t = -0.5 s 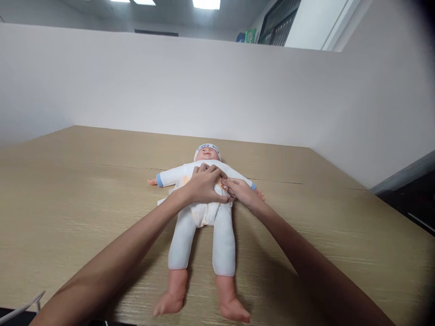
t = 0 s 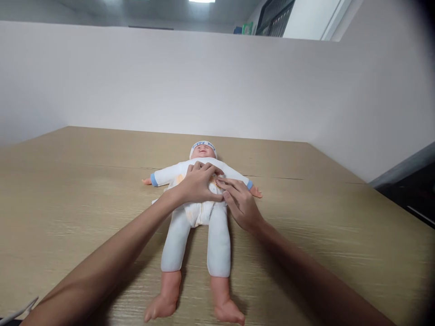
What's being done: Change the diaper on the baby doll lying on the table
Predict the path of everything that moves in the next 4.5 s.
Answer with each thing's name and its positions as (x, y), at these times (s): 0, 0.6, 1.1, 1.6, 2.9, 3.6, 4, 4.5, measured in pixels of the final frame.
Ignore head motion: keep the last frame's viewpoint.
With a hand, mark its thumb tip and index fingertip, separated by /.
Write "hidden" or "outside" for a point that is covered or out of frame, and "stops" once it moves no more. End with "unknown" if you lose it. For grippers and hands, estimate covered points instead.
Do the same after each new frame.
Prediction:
left hand: (223, 197)/(222, 176) (170, 183)/(169, 180) (168, 194)/(157, 199) unknown
right hand: (225, 192)/(215, 182) (226, 193)/(218, 174) (180, 178)/(178, 166) (165, 184)/(178, 196) (194, 174)/(199, 168) (210, 225)/(214, 225) (207, 218)/(208, 222) (208, 214)/(218, 206)

